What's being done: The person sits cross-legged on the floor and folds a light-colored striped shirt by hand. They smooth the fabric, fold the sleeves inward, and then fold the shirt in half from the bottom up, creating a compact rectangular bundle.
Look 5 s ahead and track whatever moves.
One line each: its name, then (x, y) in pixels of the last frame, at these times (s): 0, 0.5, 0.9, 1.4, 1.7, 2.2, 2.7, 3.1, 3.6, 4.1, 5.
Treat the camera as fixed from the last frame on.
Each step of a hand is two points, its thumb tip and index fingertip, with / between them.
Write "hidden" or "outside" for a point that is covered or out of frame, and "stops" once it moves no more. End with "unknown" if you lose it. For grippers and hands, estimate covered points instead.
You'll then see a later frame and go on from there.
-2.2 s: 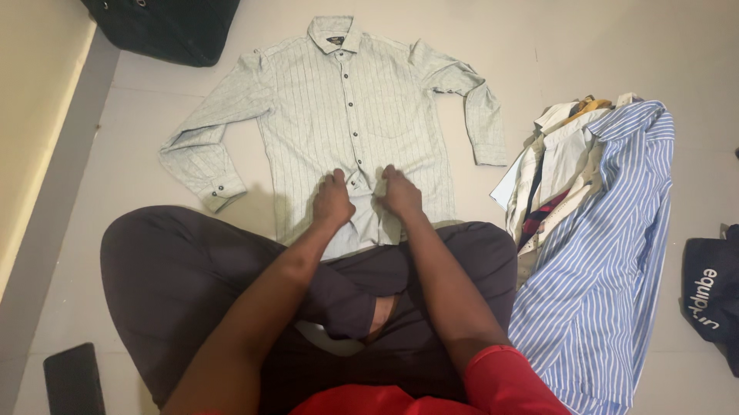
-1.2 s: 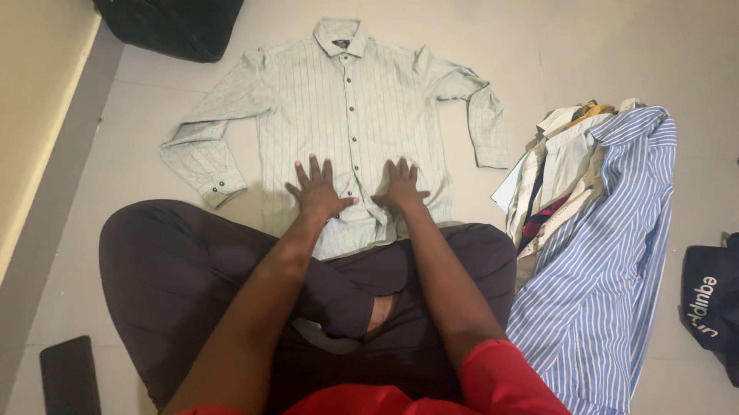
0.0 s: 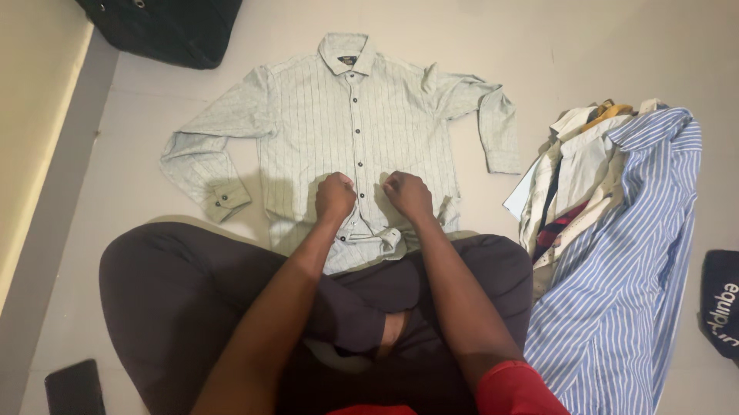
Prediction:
left hand: (350, 185)/(347, 185) (360, 192)/(353, 191) (359, 192)/(358, 190) (364, 195)/(364, 188) (367, 188)/(364, 187) (364, 188)/(365, 187) (367, 190)/(365, 187) (366, 192)/(365, 188) (364, 188)/(362, 185) stops
right hand: (383, 187)/(390, 184) (364, 212)/(375, 218) (362, 206)/(369, 193) (375, 193)/(375, 189) stops

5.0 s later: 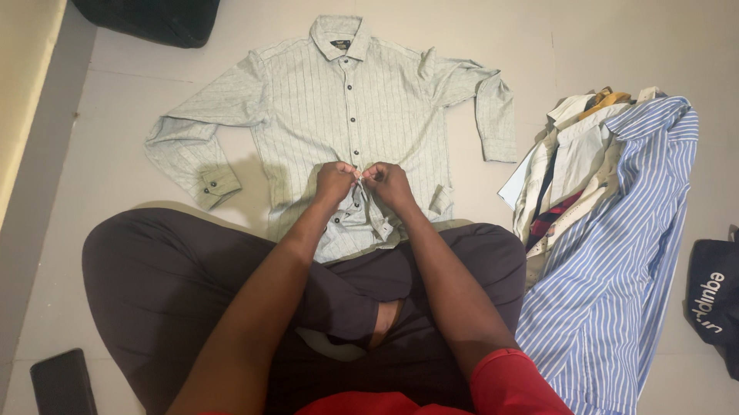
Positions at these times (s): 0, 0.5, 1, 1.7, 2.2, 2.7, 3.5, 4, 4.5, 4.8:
pale green striped button-up shirt: (351, 143) (350, 144) (352, 144) (351, 145) (349, 145) (348, 144) (352, 148) (345, 158) (346, 160) (349, 163)
left hand: (356, 175)/(356, 175) (355, 173)/(355, 172) (355, 173)/(356, 173) (356, 174)/(357, 173) (358, 178)/(357, 174) (333, 168)/(336, 155) (346, 182)/(331, 154) (341, 186)/(320, 155) (350, 194)/(318, 149) (349, 193)/(326, 162)
right hand: (366, 180)/(366, 177) (365, 178)/(366, 174) (365, 178)/(365, 174) (366, 179)/(366, 177) (366, 178)/(366, 178) (382, 163)/(387, 158) (374, 179)/(391, 149) (370, 164)/(388, 144) (368, 176)/(388, 143) (371, 180)/(386, 155)

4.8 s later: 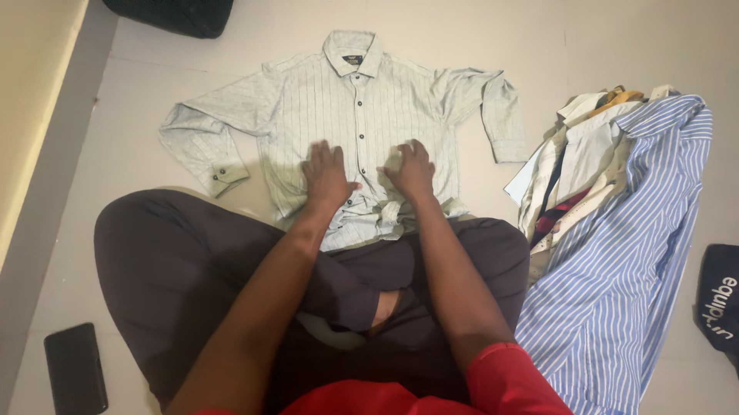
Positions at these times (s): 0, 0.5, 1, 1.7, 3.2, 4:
left hand: (360, 184)/(339, 152) (364, 164)/(357, 164) (362, 164)/(363, 161) stops
right hand: (383, 172)/(399, 148) (366, 187)/(379, 183) (371, 171)/(375, 167) stops

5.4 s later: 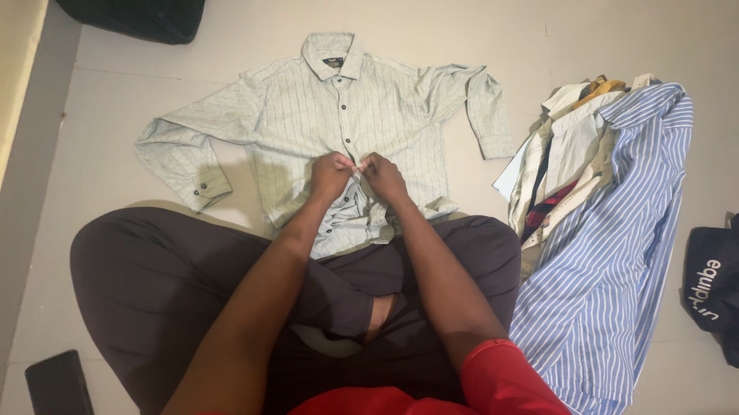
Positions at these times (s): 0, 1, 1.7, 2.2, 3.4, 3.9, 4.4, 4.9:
pale green striped button-up shirt: (348, 150) (351, 157) stops
left hand: (350, 167)/(348, 165) (352, 185)/(322, 144) (344, 176)/(339, 176) (347, 168)/(341, 159) (349, 170)/(346, 167) stops
right hand: (363, 168)/(367, 167) (367, 180)/(390, 143) (360, 183)/(375, 179) (350, 192)/(362, 182) (358, 171)/(361, 167) stops

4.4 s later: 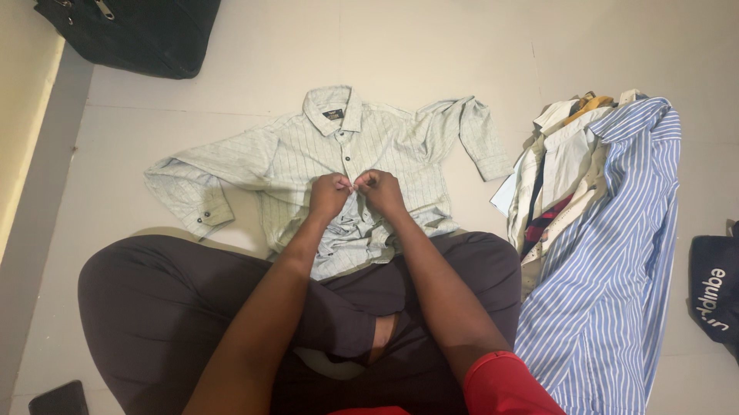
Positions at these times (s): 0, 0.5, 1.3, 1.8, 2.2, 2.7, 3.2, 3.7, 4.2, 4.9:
right hand: (358, 186)/(358, 184) (356, 186)/(358, 186) (363, 178)/(363, 178) (360, 177)/(360, 176) (359, 180)/(359, 177) (358, 182)/(361, 175) (357, 181)/(367, 176) stops

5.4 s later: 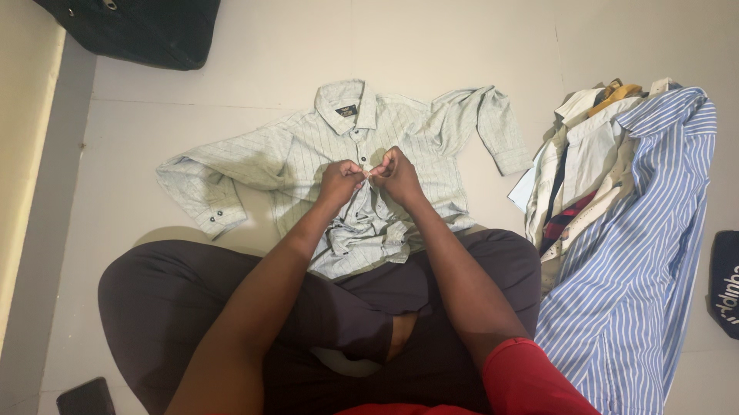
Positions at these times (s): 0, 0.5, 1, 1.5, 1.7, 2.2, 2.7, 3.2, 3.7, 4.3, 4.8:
left hand: (365, 173)/(363, 177) (364, 171)/(363, 174) (365, 174)/(370, 172) (362, 180)/(364, 174) (361, 191)/(363, 172) (352, 172)/(345, 163) (363, 180)/(346, 150) (367, 196)/(343, 156) (363, 188)/(326, 145) (366, 184)/(343, 157) (371, 182)/(363, 169)
right hand: (373, 176)/(385, 165) (374, 174)/(385, 164) (378, 175)/(391, 165) (391, 169)/(394, 164) (400, 160)/(400, 154) (404, 135)/(415, 127) (386, 160)/(408, 121) (397, 193)/(421, 157) (380, 178)/(402, 141) (389, 160)/(405, 137) (395, 141)/(420, 108)

